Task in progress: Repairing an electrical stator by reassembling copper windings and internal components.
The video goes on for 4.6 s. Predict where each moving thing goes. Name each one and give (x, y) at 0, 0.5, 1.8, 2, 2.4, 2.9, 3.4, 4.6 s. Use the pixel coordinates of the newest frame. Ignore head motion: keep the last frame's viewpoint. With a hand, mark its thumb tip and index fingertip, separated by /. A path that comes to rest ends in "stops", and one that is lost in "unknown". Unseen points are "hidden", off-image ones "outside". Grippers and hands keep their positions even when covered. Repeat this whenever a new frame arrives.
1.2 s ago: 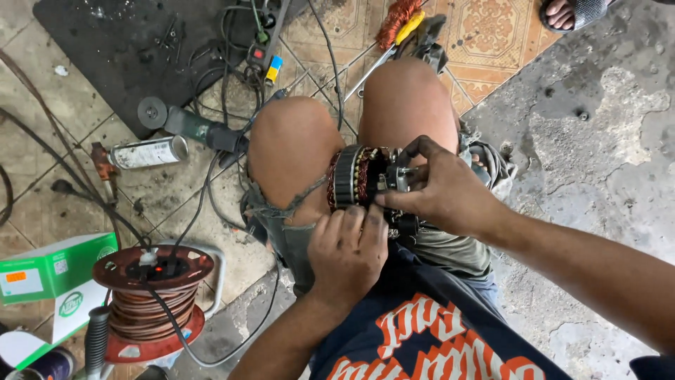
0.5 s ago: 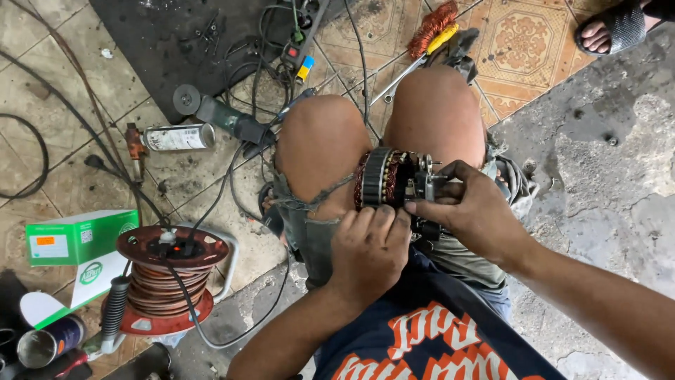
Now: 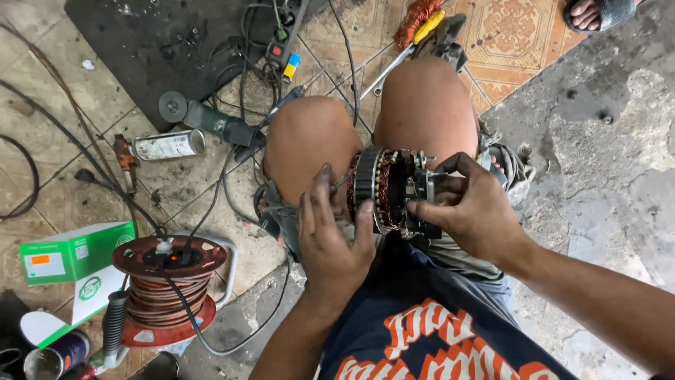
copper-wound stator with rectifier assembly: (388, 190) (426, 187) (404, 203) (408, 195) (423, 197) (420, 172) (410, 165) (407, 165)
left hand: (366, 200)/(331, 168) (420, 223)/(423, 180) (391, 259)/(369, 229) (409, 228)/(394, 225) (410, 217)/(421, 185) (403, 174)/(404, 158) (395, 182)/(399, 172) (400, 155)/(398, 135)
right hand: (411, 209)/(434, 181) (471, 205)/(470, 170) (428, 226)/(458, 200) (426, 221)/(461, 202) (417, 233)/(455, 210) (417, 182)/(446, 149) (418, 194)/(433, 154) (418, 170)/(438, 139)

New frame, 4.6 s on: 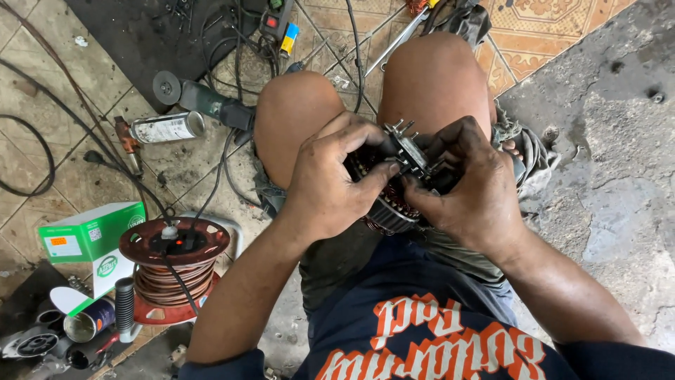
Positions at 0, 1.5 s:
left hand: (387, 170)/(384, 151) (372, 215)/(351, 169)
right hand: (411, 182)/(433, 150) (415, 215)/(435, 164)

